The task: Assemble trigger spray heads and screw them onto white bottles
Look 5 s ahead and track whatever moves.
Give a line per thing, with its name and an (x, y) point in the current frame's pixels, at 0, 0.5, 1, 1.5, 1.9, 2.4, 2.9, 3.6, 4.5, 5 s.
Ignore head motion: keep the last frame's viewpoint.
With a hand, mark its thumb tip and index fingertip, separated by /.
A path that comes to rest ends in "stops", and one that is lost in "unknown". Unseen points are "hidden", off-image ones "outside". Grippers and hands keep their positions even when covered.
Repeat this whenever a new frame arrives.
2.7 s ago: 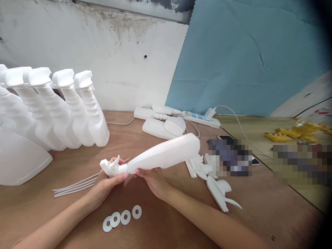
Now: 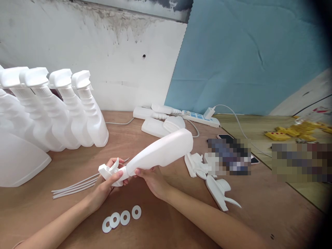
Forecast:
white trigger spray head: (110, 173) (110, 172) (110, 173) (109, 174) (108, 182) (107, 182) (107, 178) (109, 181) (107, 177) (106, 172)
left hand: (124, 170)/(123, 165) (124, 168)/(125, 166) (126, 168)/(125, 168) (128, 173)/(123, 177) (126, 178)/(119, 178) (124, 177)/(119, 175) (125, 173)/(122, 175) (127, 176)/(122, 176) (120, 172)/(128, 164) (117, 167)/(125, 165)

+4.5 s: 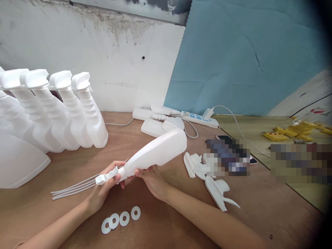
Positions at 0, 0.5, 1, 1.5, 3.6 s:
white plastic bottle: (157, 151) (158, 156) (158, 151) (158, 150) (9, 147)
white trigger spray head: (107, 178) (106, 173) (110, 172) (109, 173) outside
left hand: (120, 173)/(127, 165) (116, 167)/(125, 166) (123, 168)/(125, 175) (125, 171)/(125, 174) outside
right hand: (135, 171)/(134, 171) (134, 173)/(132, 176) (136, 169)/(136, 172) (136, 170)/(137, 167) (132, 179)/(125, 180)

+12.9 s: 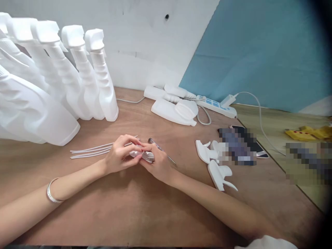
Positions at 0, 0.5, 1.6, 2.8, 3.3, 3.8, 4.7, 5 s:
right hand: (140, 158)/(142, 151) (140, 158)/(141, 154) (140, 158)/(138, 152) (141, 157)/(136, 154) (141, 157)/(136, 157) (141, 156)/(137, 156) (141, 156)/(139, 158) (142, 157)/(139, 158)

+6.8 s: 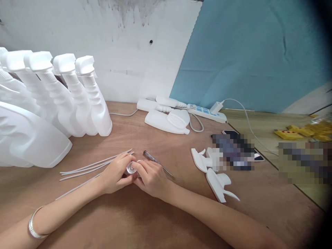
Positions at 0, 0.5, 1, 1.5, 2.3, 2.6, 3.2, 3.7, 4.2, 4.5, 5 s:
white trigger spray head: (133, 168) (134, 168) (134, 167) (133, 166) (140, 197) (140, 195) (136, 185) (138, 185) (139, 176) (139, 173) (141, 170)
white ring gasket: (132, 167) (133, 168) (133, 166) (132, 165) hidden hidden hidden (133, 181) (134, 173) (134, 169) hidden
thin white dip tube: hidden hidden hidden hidden (96, 169) (96, 169) (106, 157) (107, 161) (105, 162) (105, 163) (127, 115)
left hand: (136, 172)/(136, 168) (136, 172)/(135, 161) (135, 171)/(134, 170) (135, 171)/(132, 167) (137, 195)/(139, 193) (136, 192)/(139, 191) (135, 190)/(138, 185) (135, 186)/(140, 177) (137, 177)/(135, 174) (136, 173)/(136, 170) (133, 174)/(144, 171)
right hand: (136, 172)/(133, 168) (137, 171)/(134, 168) (135, 171)/(132, 167) (136, 171)/(132, 167) (142, 159)/(132, 154) (132, 169)/(125, 158) (135, 164)/(134, 164) (136, 163)/(133, 161) (135, 162)/(135, 161) (138, 160)/(138, 160) (150, 152)/(150, 152)

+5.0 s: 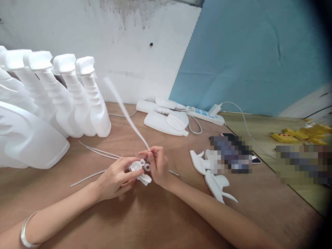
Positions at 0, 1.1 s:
white trigger spray head: (140, 172) (133, 169)
thin white dip tube: (127, 116) (165, 129)
left hand: (131, 175)/(143, 173) (136, 182)/(138, 159)
right hand: (149, 153)/(149, 154) (139, 161)/(140, 161)

